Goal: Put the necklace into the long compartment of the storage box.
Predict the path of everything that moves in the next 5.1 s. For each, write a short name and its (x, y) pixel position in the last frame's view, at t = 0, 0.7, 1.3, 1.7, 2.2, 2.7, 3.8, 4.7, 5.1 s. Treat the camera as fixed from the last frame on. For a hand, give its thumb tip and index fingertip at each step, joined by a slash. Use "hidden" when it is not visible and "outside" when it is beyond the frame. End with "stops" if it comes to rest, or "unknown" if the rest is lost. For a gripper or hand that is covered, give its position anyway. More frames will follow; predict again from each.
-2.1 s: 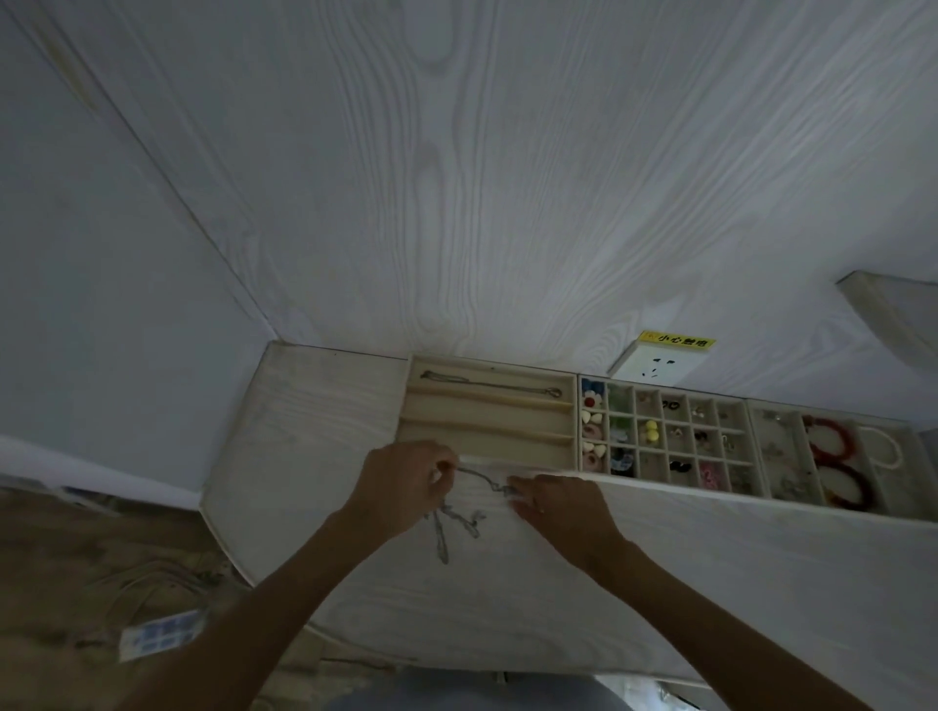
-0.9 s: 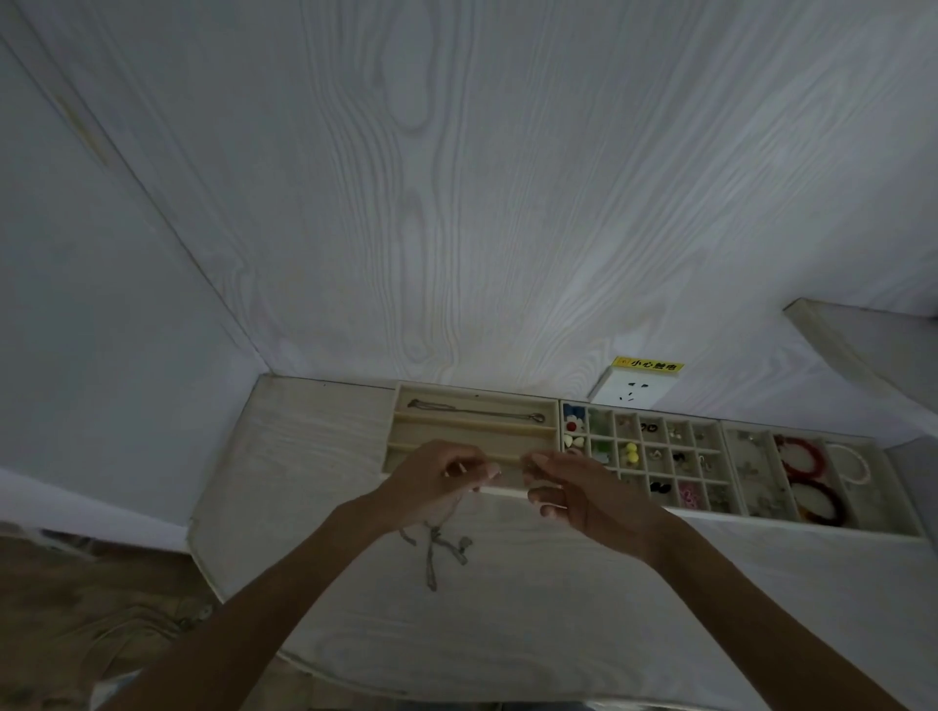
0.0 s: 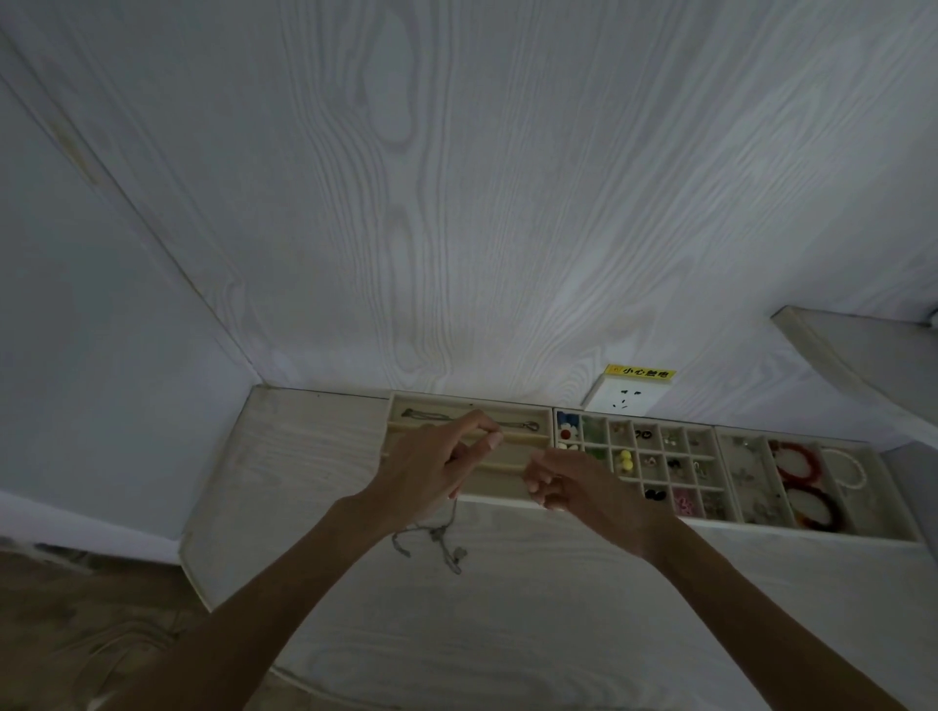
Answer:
thin silver chain necklace: (454, 501) (529, 394) (555, 402) (551, 414) (505, 449) (457, 447) (464, 450) stops
left hand: (494, 436)/(497, 441) (473, 418)/(477, 416) (514, 403)/(519, 404) (519, 417)/(519, 421) (496, 433)/(499, 432) (417, 435)/(420, 428) (389, 432)/(385, 432) (375, 472)/(414, 426) (378, 470)/(413, 430)
right hand: (532, 454)/(536, 485) (593, 381)/(588, 370) (623, 389)/(619, 383) (618, 413)/(616, 402) (607, 438)/(603, 426) (549, 448)/(547, 436) (545, 450)/(536, 443) (566, 474)/(528, 434) (561, 465)/(533, 435)

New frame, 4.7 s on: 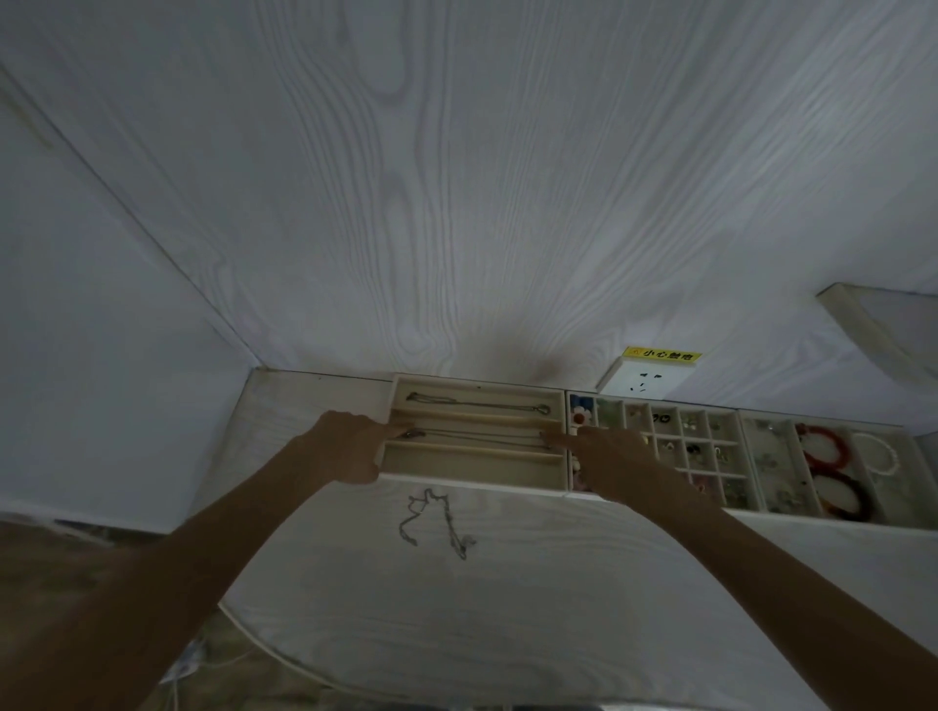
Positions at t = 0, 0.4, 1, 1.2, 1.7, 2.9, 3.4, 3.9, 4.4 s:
silver chain necklace with small pendant: (440, 517) (440, 517) (440, 517) (440, 517) (440, 517) (440, 517) (440, 517) (448, 520) (458, 523)
left hand: (379, 460)/(419, 411) (381, 458)/(419, 416) (386, 457)/(412, 416) (386, 458)/(414, 418) (393, 451)/(408, 414) (371, 457)/(375, 447) (414, 517)/(392, 505) (414, 530)/(425, 502) (477, 589)/(489, 513)
right hand: (579, 461)/(539, 419) (574, 452)/(544, 420) (570, 449)/(555, 432) (567, 446)/(548, 430) (569, 441)/(547, 427) (517, 480)/(500, 460) (466, 535)/(462, 526) (470, 541)/(468, 529) (476, 540)/(488, 538)

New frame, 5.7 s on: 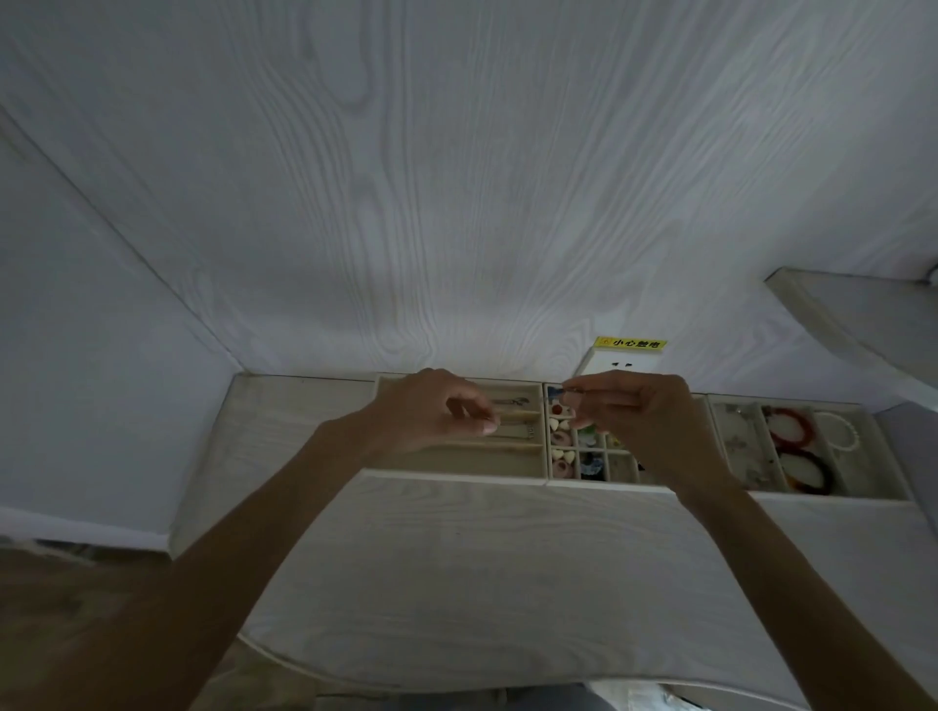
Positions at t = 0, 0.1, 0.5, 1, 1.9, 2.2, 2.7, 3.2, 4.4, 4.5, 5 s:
silver chain necklace with small pendant: (520, 415) (499, 439) (457, 456) (462, 458) (456, 460) stops
left hand: (498, 430)/(500, 425) (482, 438)/(484, 434) (417, 451)/(417, 447) (392, 441)/(392, 436) (375, 441)/(365, 437) (363, 461)/(383, 431) (356, 492)/(389, 431) (358, 474)/(383, 435) (360, 468)/(374, 436) (352, 490)/(360, 462) (354, 494)/(356, 470)
right hand: (569, 397)/(565, 386) (571, 406)/(566, 394) (554, 445)/(553, 435) (546, 457)/(543, 453) (533, 447)/(529, 458) (559, 442)/(539, 431) (557, 474)/(523, 445) (550, 472)/(530, 451) (506, 452)/(478, 438) (530, 450)/(501, 438) (554, 472)/(523, 455)

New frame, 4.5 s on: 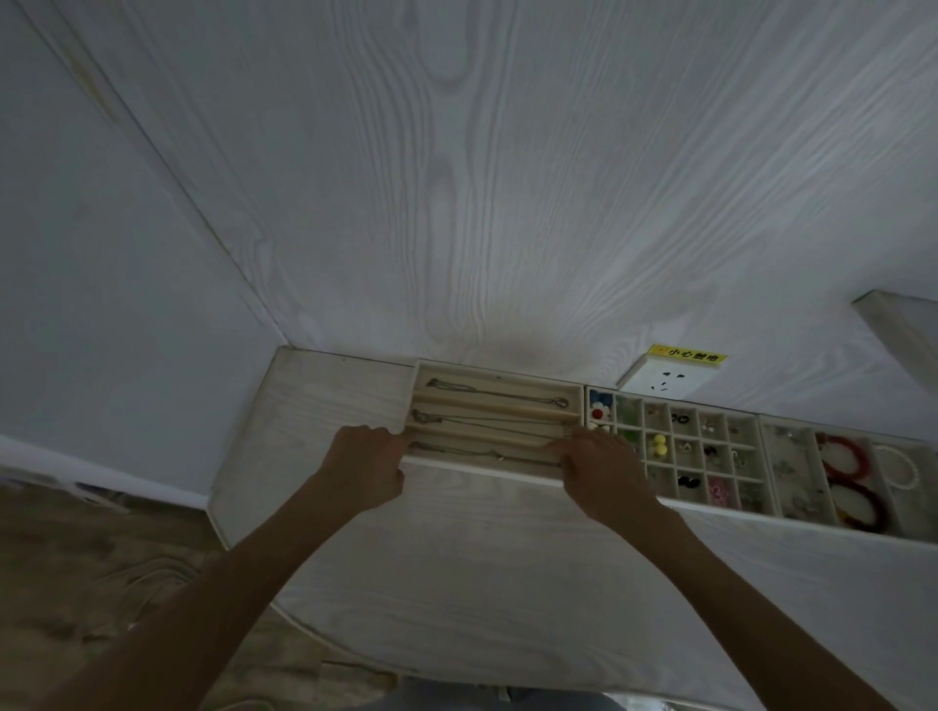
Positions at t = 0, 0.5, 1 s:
left hand: (387, 474)/(397, 446) (389, 478)/(392, 454) (406, 455)/(402, 436)
right hand: (569, 454)/(539, 438) (592, 478)/(560, 457) (586, 459)/(561, 453)

